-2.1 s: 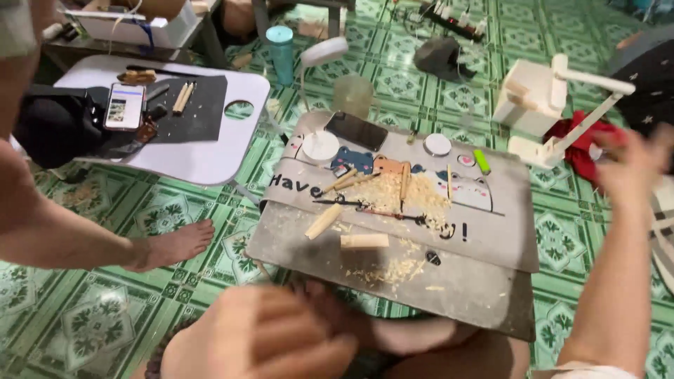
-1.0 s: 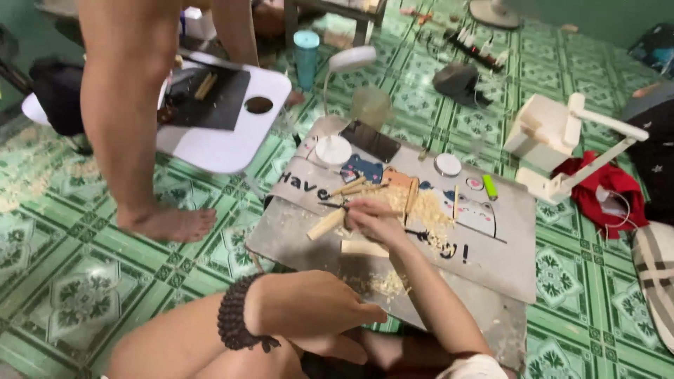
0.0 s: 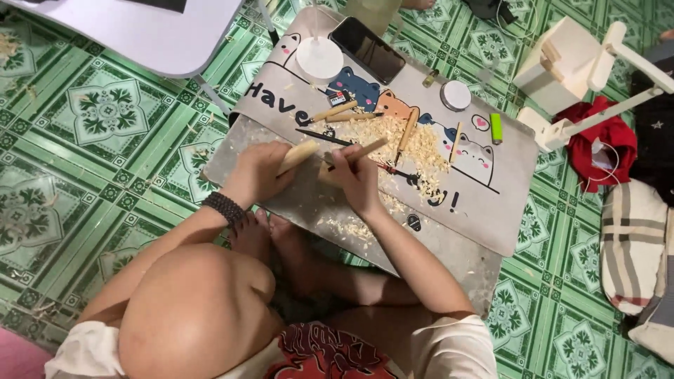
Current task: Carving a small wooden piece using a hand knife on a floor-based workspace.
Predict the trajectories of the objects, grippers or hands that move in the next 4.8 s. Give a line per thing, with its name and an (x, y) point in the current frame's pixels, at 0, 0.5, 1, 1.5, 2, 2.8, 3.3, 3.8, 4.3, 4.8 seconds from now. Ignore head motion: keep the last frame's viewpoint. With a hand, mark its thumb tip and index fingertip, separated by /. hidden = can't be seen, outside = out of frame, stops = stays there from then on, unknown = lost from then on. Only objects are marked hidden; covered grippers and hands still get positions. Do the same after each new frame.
pale tapered wooden mallet stick: (295, 158) (292, 157) (292, 156) (292, 156) (341, 150) (341, 147) (314, 113) (301, 146) (304, 155) (305, 156)
small rectangular wood block: (333, 177) (333, 177) (333, 177) (324, 178) hidden hidden (326, 177) (328, 174) (331, 179) (349, 162)
wood-handled carving knife: (361, 153) (372, 150) (348, 161) (328, 162) hidden hidden (343, 161) (328, 159) (338, 184) (367, 186)
left hand: (296, 173)/(287, 153) (292, 173)/(286, 153) (294, 170)/(289, 151) (294, 167)/(290, 149) (345, 173)/(365, 144) (349, 166)/(376, 133) (321, 141)/(332, 98) (299, 163)/(300, 134) (299, 168)/(300, 142) (340, 196)/(334, 163)
right hand: (334, 153)/(334, 163) (337, 149)/(334, 156) (326, 165)/(327, 169) (315, 166)/(324, 172) (323, 169)/(330, 179) (336, 176)/(330, 178) (318, 167)/(320, 169) (330, 155)/(325, 149) (314, 187)/(323, 164) (343, 158)/(379, 152)

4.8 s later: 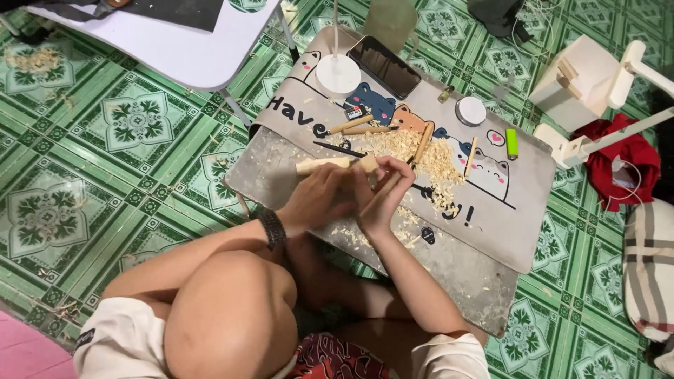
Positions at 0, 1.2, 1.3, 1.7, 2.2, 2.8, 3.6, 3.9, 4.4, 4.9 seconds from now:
small rectangular wood block: (364, 171) (354, 174) (352, 173) (352, 175) stops
wood-handled carving knife: (383, 191) (387, 162) (380, 162) (382, 169) (375, 169) (401, 164) (381, 175) (382, 174) (382, 175) (371, 174)
left hand: (354, 204)/(349, 172) (341, 185)/(353, 165) (341, 186)/(353, 164) (338, 186)/(351, 164) (340, 186)/(354, 164) (343, 189)/(350, 169) stops
right hand: (359, 167)/(394, 162) (363, 166)/(372, 174) (359, 165)/(368, 173) (359, 174)/(363, 177) (354, 177)/(356, 183) (374, 173)/(375, 167) (354, 174)/(363, 183) (356, 175)/(363, 181) (356, 177)/(362, 177) (344, 180)/(355, 186)

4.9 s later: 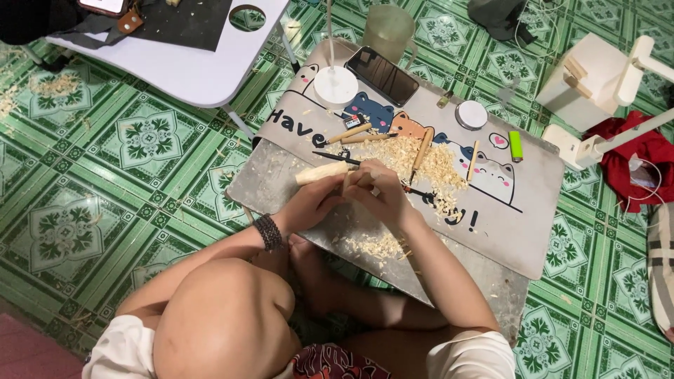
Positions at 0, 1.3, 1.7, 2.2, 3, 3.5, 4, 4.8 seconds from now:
pale tapered wooden mallet stick: (321, 173) (363, 158) (379, 159) (377, 154) (388, 147) (326, 150) hidden hidden
wood-handled carving knife: (365, 181) (370, 184) hidden hidden hidden (374, 168) (379, 178) (421, 200)
left hand: (344, 197)/(353, 176) (363, 172)/(382, 139) (378, 178)/(396, 146) (374, 171)/(391, 133) (380, 163)/(400, 130) (325, 161)/(325, 131) (362, 196)/(374, 166) (355, 190)/(361, 164)
right hand: (338, 188)/(350, 194) (344, 183)/(353, 190) (356, 175)/(357, 172) (346, 180)/(354, 189) (345, 180)/(363, 192) (354, 173)/(358, 185) (365, 186)/(367, 191) (397, 188)/(389, 185)

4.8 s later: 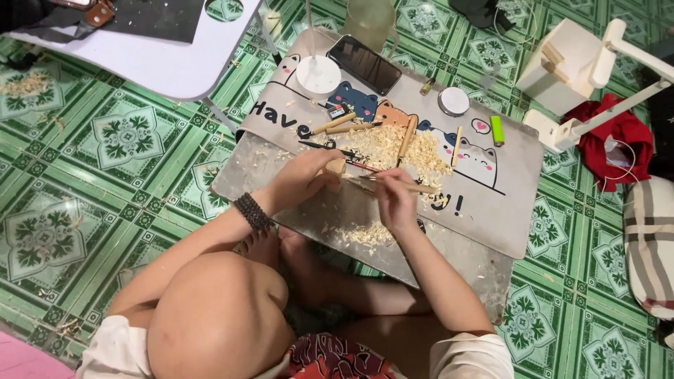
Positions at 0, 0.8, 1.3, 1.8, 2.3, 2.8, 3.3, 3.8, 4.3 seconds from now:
small rectangular wood block: (335, 172) (350, 192) (335, 189) (336, 181) (353, 207) (356, 200) (373, 182) (370, 183) (366, 185)
wood-handled carving knife: (405, 186) (364, 176) stops
left hand: (341, 180)/(346, 154) (355, 200)/(361, 174) (336, 198)/(338, 177) (329, 189)/(320, 164) (349, 221)/(346, 202) (334, 196)/(332, 181) (315, 187)/(327, 165) stops
right hand: (383, 177)/(375, 174) (354, 190)/(349, 195) (349, 190)/(346, 197) (369, 177)/(370, 168) (351, 206)/(354, 191) (351, 212)/(355, 193) (358, 184)/(369, 169) (357, 187)/(365, 172) (356, 191)/(363, 178)

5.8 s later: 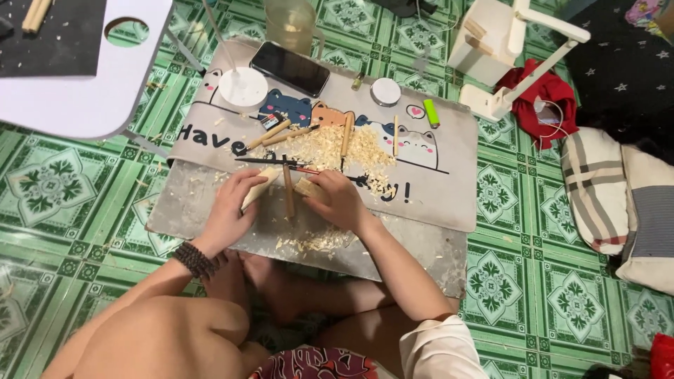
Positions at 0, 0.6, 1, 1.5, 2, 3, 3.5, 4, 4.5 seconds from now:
left hand: (252, 206)/(266, 181) (252, 208)/(266, 182) (253, 209)/(267, 182) (248, 200)/(241, 167) (254, 197)/(254, 169) (262, 297)/(271, 282) (286, 309)/(255, 312) (300, 300)/(296, 300) (322, 286)/(333, 294)
right hand: (303, 200)/(307, 184) (303, 199)/(307, 184) (302, 200)/(306, 184) (303, 201)/(301, 185) (318, 187)/(323, 192) (333, 172)/(337, 186) (350, 164)/(347, 176) (378, 158)/(374, 166) (338, 179)/(339, 179)

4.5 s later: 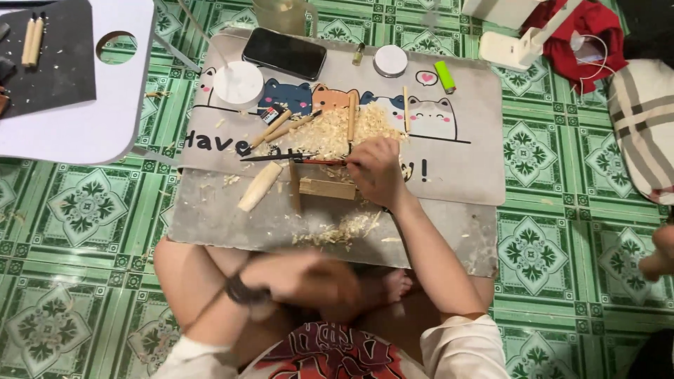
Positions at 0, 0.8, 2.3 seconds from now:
small rectangular wood block: (327, 187) (356, 146) (368, 146)
left hand: (336, 281)/(350, 286) (295, 115)/(295, 124) (346, 147)/(348, 142)
right hand: (347, 164)/(348, 163) (350, 158)/(362, 136) (359, 144)/(364, 128)

